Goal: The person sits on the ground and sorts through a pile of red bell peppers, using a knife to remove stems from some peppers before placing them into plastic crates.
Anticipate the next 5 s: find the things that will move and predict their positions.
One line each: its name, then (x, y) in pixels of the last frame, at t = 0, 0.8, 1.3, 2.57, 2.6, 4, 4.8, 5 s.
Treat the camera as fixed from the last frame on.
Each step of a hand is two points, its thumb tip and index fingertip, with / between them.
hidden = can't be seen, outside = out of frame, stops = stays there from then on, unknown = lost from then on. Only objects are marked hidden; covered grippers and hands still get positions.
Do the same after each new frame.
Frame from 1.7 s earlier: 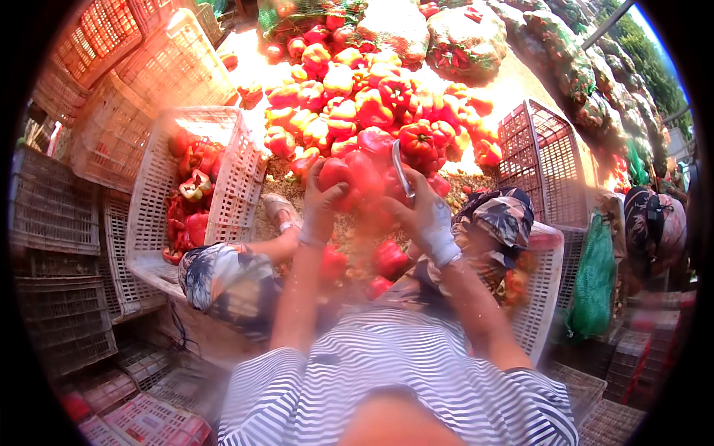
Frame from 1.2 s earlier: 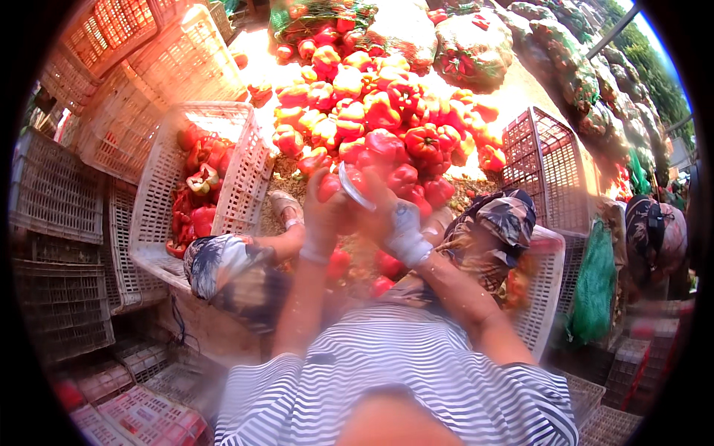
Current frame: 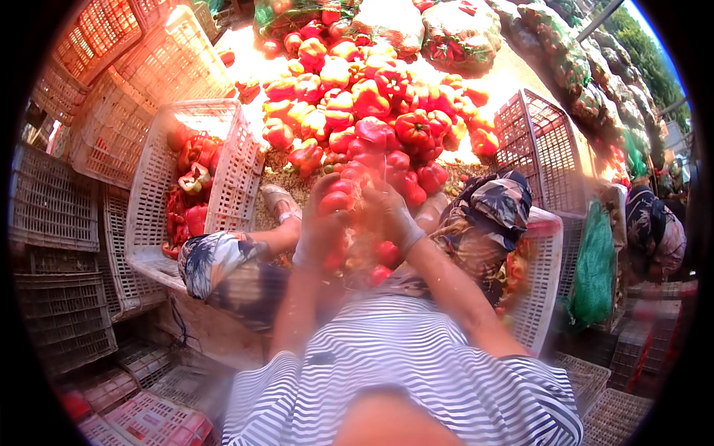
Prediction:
curved knife: hidden (282, 144) hidden (444, 107) (480, 105) hidden hidden hidden
red bell pepper: (340, 198) (280, 176) (325, 190) hidden hidden hidden hidden hidden
red bell pepper: (334, 259) (334, 259) (334, 259) (334, 259) (334, 259) (350, 182) (333, 161) (334, 174)
left hand: (346, 213)/(337, 174) (226, 175)/(207, 144) (315, 171)/(323, 153) (313, 136)/(318, 143) (284, 129)/(289, 136) (353, 191)/(330, 171) (322, 160)/(310, 146) (305, 165)/(327, 157)
right hand: (372, 183)/(369, 180) (302, 173)/(286, 121) (342, 137)/(344, 108) (429, 123)/(443, 99) (456, 115)/(472, 93) (376, 202)/(379, 205) (351, 225)/(356, 228) (361, 224)/(369, 218)

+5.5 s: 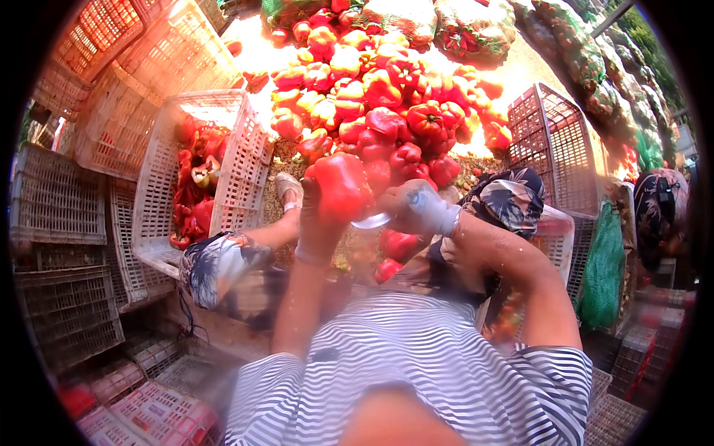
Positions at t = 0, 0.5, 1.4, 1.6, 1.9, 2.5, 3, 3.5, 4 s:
curved knife: (371, 221) (391, 153) (401, 167) (458, 102) (406, 132) (332, 179) (337, 194) (334, 142) (496, 82)
red bell pepper: (340, 188) (338, 218) (351, 204) (340, 199) (344, 194) (340, 200) (349, 206) (337, 195) (158, 187)
left hand: (301, 181)/(345, 163) (310, 201)/(342, 185) (308, 186)/(340, 173) (309, 182)/(346, 173) (315, 177)/(345, 170) (320, 184)/(341, 166) (333, 197)/(354, 187) (327, 187)/(340, 179) (153, 191)/(171, 168)
right hand: (388, 220)/(390, 207) (407, 167)/(406, 153) (387, 192)/(370, 181) (412, 116)/(404, 108) (173, 135)/(180, 82) (345, 196)/(328, 152) (357, 201)/(348, 171) (337, 168)/(344, 154) (472, 93)/(467, 93)

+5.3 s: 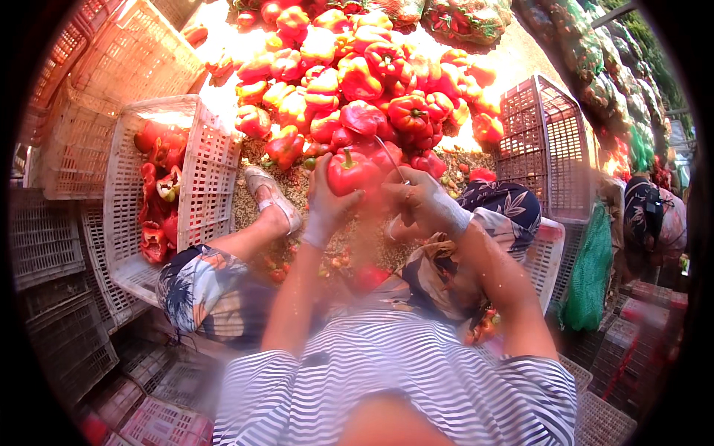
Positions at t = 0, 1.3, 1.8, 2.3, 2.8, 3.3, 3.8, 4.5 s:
curved knife: (392, 162) (378, 213) (382, 209) (386, 203) (391, 197) hidden hidden (194, 162)
red bell pepper: (354, 176) (333, 219) (320, 210) (331, 225) (346, 234) (338, 219) (315, 217) (311, 207)
left hand: (362, 194)/(328, 155) (298, 224)/(331, 194) (309, 235)/(291, 180) (308, 237)/(326, 206) (312, 232)/(343, 214) (339, 237)/(325, 197) (314, 223)/(326, 199) (301, 212)/(311, 197)
right hand: (386, 204)/(385, 191) (380, 221)/(385, 201) (348, 205)/(347, 157) (357, 254)/(333, 198) (369, 241)/(352, 204) (354, 234)/(352, 191) (360, 223)/(360, 199) (206, 170)/(196, 142)

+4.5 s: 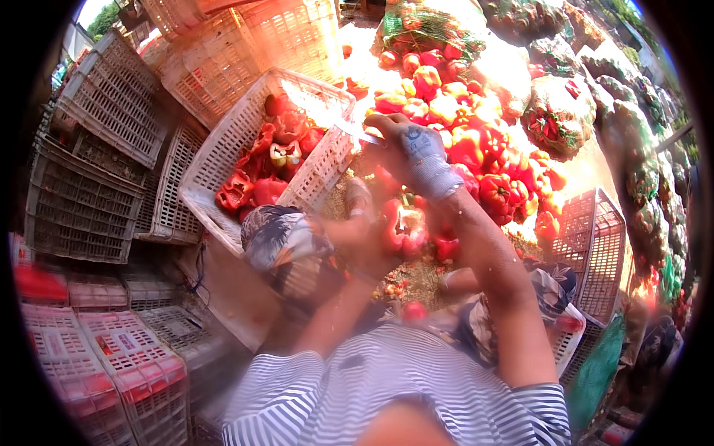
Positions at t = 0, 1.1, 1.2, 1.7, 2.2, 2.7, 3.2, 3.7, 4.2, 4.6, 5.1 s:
curved knife: (366, 136) hidden hidden hidden (635, 220) (518, 201) (505, 197) (476, 218) (451, 219) hidden hidden
red bell pepper: (404, 227) (398, 227) (396, 227) (382, 213) (247, 158) stops
red bell pepper with green stem: (414, 312) (414, 312) (414, 312) (414, 312) (414, 312) (420, 287) (427, 259) (433, 228) (432, 209) (432, 218) (431, 234)
left hand: (406, 222)/(413, 216) (401, 217)/(424, 213) (401, 220)/(420, 216) (386, 208)/(394, 201) (361, 165)/(333, 140) (415, 324)/(421, 318) (420, 312)/(422, 299) (429, 213)/(429, 210) (441, 223)/(420, 188) (438, 226)/(419, 195) (419, 217)/(435, 213)
right hand: (373, 146)/(374, 124) (413, 221)/(413, 204) (410, 221)/(410, 205) (427, 192)/(428, 186) (625, 218)/(640, 218) (508, 209)/(516, 197) (499, 209)/(507, 195) (469, 233)/(468, 226) (439, 243)/(443, 216) (424, 263)/(441, 230) (442, 256)/(463, 217)

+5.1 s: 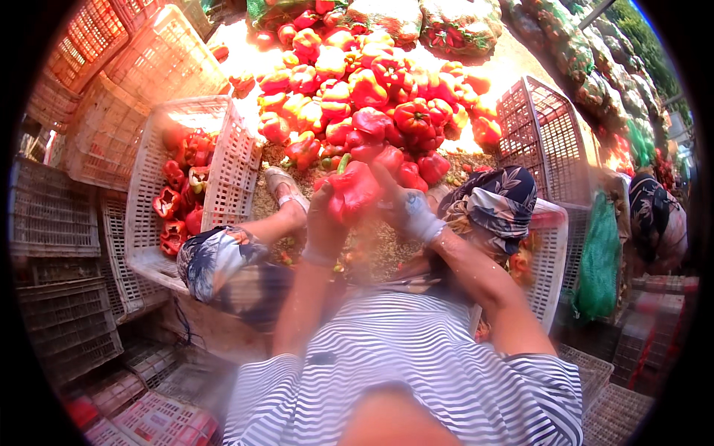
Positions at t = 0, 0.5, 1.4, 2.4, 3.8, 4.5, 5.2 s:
curved knife: hidden hidden hidden (320, 195) (566, 83) (424, 118) hidden
red bell pepper with green stem: (351, 192) (335, 190) (303, 196) (333, 218) (189, 166) hidden hidden
left hand: (326, 182)/(345, 169) (338, 197)/(316, 164) (284, 192)/(308, 171) (310, 199)/(342, 186) (248, 143)/(218, 129) (375, 137)/(378, 126) (364, 132)/(363, 115)
right hand: (377, 208)/(378, 160) (364, 194)/(364, 148) (372, 166)/(380, 137) (341, 210)/(333, 187) (553, 94)/(565, 83) (421, 134)/(424, 115) (399, 146)/(401, 153)

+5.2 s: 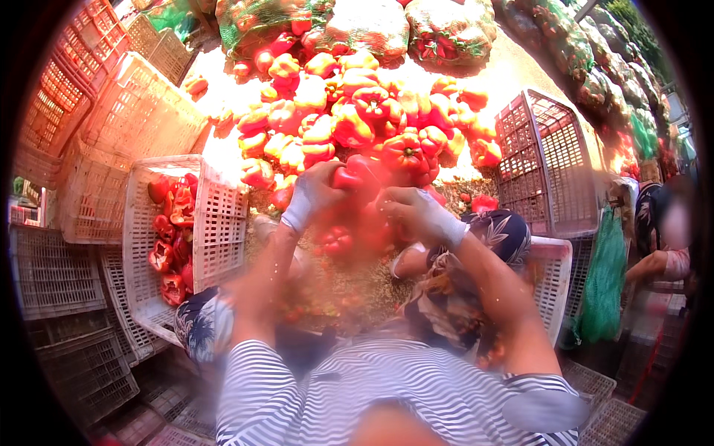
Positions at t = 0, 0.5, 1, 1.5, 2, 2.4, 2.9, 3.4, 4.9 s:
curved knife: hidden hidden hidden hidden hidden hidden (320, 255) (381, 243) (380, 175)
large red bell pepper: (359, 178) (346, 207) (309, 214) (323, 231) (315, 268) (325, 258) (321, 262) (325, 261) (315, 284)
left hand: (345, 187)/(343, 166) (336, 208)/(337, 183) (293, 217)/(295, 199) (335, 253)/(321, 217) (316, 261)/(312, 213) (299, 243)/(307, 221) (309, 244)/(319, 239) (310, 245)/(317, 231) (300, 278)/(293, 251)
right hand: (381, 211)/(385, 214) (372, 231)/(377, 237) (394, 283)/(386, 268) (352, 239)/(344, 217) (348, 263)/(327, 249) (360, 228)/(345, 222) (329, 287)/(335, 253) (358, 294)/(350, 280) (366, 213)/(350, 187)

